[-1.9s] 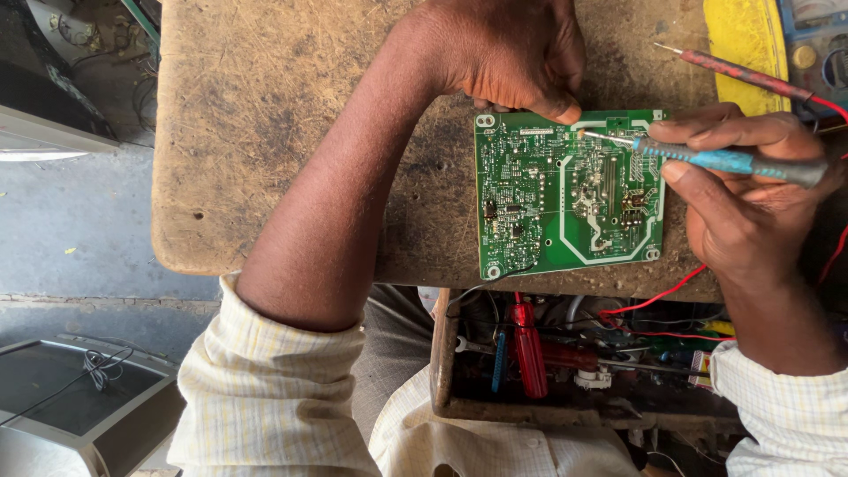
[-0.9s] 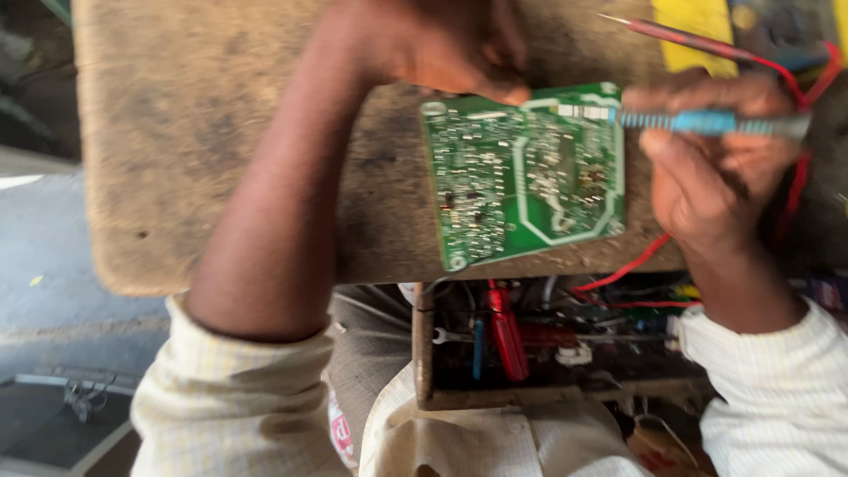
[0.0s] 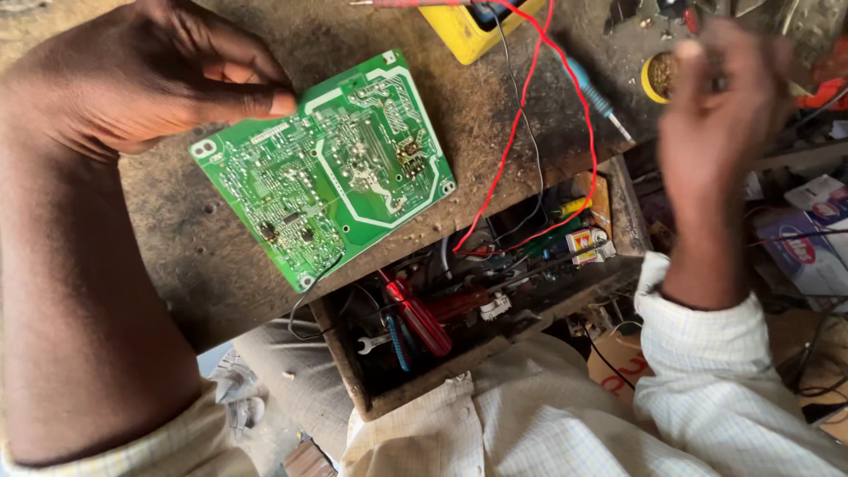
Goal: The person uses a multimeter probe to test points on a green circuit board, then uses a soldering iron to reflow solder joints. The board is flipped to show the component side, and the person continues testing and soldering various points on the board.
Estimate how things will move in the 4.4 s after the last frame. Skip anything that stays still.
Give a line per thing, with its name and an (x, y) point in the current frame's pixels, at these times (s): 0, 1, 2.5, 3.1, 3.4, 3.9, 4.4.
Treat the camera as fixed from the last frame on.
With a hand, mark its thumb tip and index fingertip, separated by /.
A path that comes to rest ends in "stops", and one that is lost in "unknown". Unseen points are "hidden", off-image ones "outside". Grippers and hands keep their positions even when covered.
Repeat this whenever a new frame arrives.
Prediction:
left hand: (288, 112)/(287, 109) (304, 114)/(276, 119) (301, 124)/(296, 119) (303, 126)/(297, 121) (301, 125)/(297, 120) (304, 126)/(299, 119) (309, 127)/(300, 121)
right hand: (686, 71)/(709, 46) (664, 98)/(647, 106) (603, 89)/(597, 95) (593, 88)/(589, 97) (606, 87)/(598, 94) (596, 88)/(592, 100) (576, 95)/(577, 97)

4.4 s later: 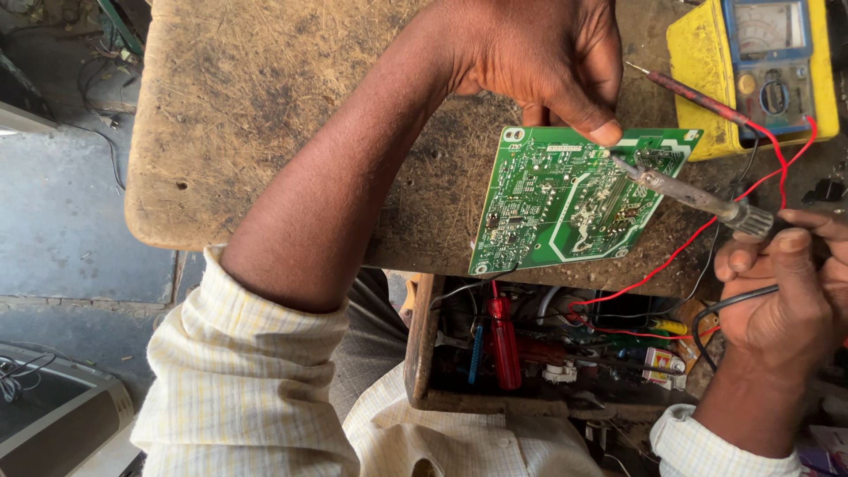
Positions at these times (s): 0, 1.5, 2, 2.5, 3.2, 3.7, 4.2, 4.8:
soldering iron: (733, 215) (727, 222) (725, 220) (738, 226) (721, 224) stops
right hand: (789, 240)/(784, 242) (791, 251)/(777, 250) (780, 247)/(775, 249) (796, 253)/(779, 256) (779, 250)/(768, 253) (783, 251)/(770, 253) (778, 250)/(767, 254) (776, 251)/(764, 255)

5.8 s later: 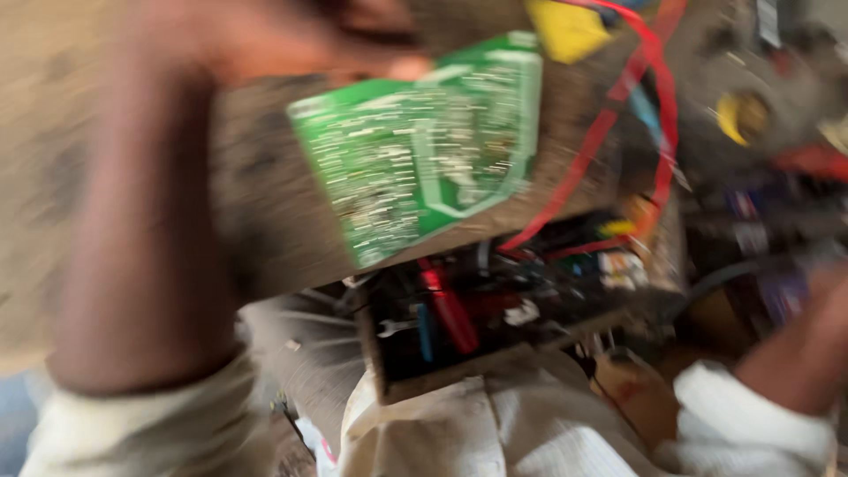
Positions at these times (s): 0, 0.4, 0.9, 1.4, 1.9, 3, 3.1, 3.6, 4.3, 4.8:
green and orange circuit board: (424, 146) (438, 152) (462, 166) (461, 153) (465, 150) (464, 154) (464, 147) (467, 147) (458, 151) (460, 151)
left hand: (418, 73)/(373, 75) (429, 91)/(406, 88) (454, 111)/(447, 106) (444, 93)/(446, 89) (448, 90)/(449, 84) (456, 83)/(447, 83) (455, 81)/(446, 82) (458, 82)/(444, 83) (459, 86)/(450, 88) (463, 83)/(450, 87)
right hand: outside (844, 182)/(832, 178) (736, 166)/(738, 155) (575, 97)/(583, 75) (574, 135)/(582, 87) (570, 137)/(581, 81) (571, 135)/(580, 80) stops

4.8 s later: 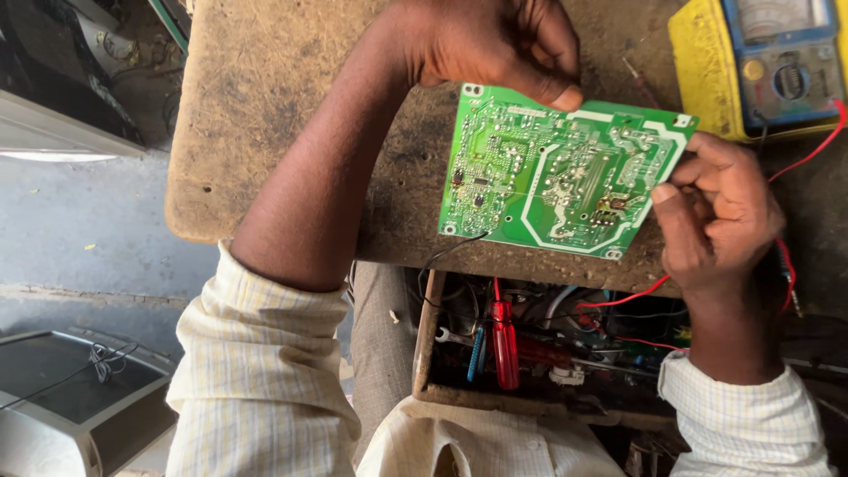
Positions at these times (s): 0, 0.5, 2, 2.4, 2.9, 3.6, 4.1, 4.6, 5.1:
green and orange circuit board: (559, 172) (567, 173) (585, 168) (579, 171) (523, 194) (520, 176) (527, 178) (516, 182) (517, 186)
left hand: (579, 110)/(565, 113) (582, 115)/(573, 112) (618, 92)/(569, 112) (579, 138)/(560, 128) (543, 135)/(551, 117) (545, 123)/(545, 110) (538, 124)/(540, 114) (540, 112)/(540, 104) (542, 115)/(541, 101)
right hand: (667, 179)/(691, 136) (670, 183)/(701, 146) (677, 198)/(726, 185) (651, 211)/(698, 207) (619, 207)/(621, 214) (609, 195)/(612, 198) (624, 185)/(624, 195) (620, 185)/(615, 189) (623, 180)/(621, 179)

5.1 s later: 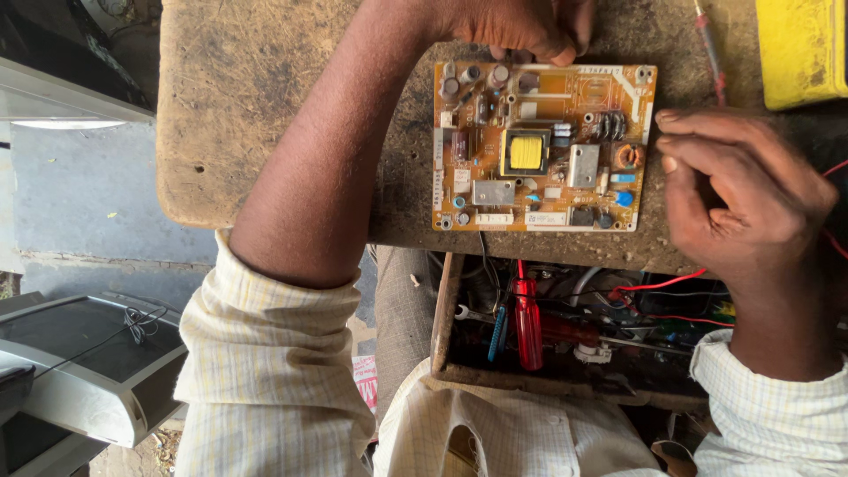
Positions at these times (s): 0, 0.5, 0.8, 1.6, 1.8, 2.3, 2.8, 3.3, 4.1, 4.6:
green and orange circuit board: (542, 147) (542, 151) (540, 151) (535, 151) (535, 150) (549, 150) (543, 145) (541, 139) (542, 153) (588, 143)
left hand: (575, 62)/(574, 45) (573, 36)/(566, 30) (571, 36)/(572, 20) (591, 35)/(582, 42) (598, 31)/(599, 8) (601, 36)/outside (607, 43)/(595, 13) (606, 50)/(592, 17) (604, 43)/outside (641, 26)/(594, 26)
right hand: (674, 141)/(674, 139) (603, 250)/(653, 161) (597, 255)/(647, 151) (603, 226)/(660, 155) (608, 231)/(664, 162) (627, 224)/(685, 164) (611, 216)/(642, 166) (615, 211)/(639, 163) (616, 226)/(662, 170) (766, 101)/(753, 90)

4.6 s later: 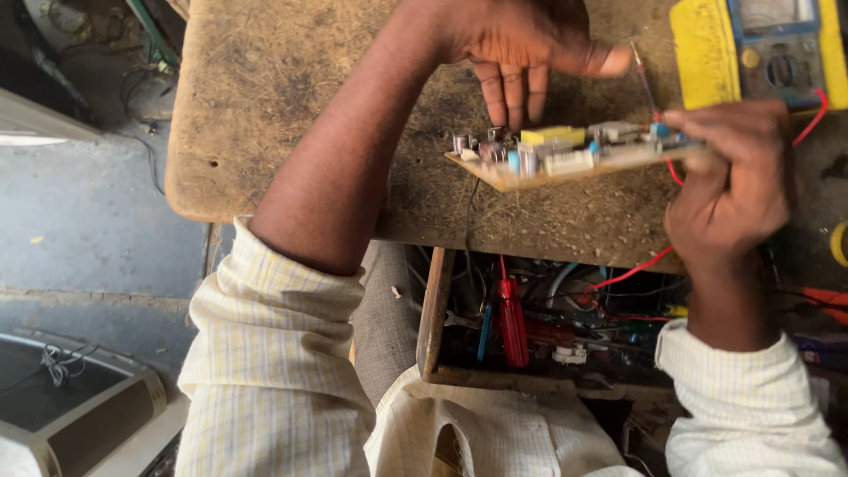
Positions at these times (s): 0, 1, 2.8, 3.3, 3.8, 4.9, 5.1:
green and orange circuit board: (576, 154) hidden (531, 105) (531, 105) (528, 99) (532, 107) (546, 114)
red multimeter probe: (648, 95) (665, 97) (659, 144) (656, 148) (649, 145) (667, 163) (659, 178)
right hand: (708, 127)/(697, 120) (659, 117)/(677, 90) (598, 136)/(606, 124) (598, 138)/(604, 126) (598, 140)/(606, 125) (606, 148)/(612, 139) (591, 174)/(591, 149)

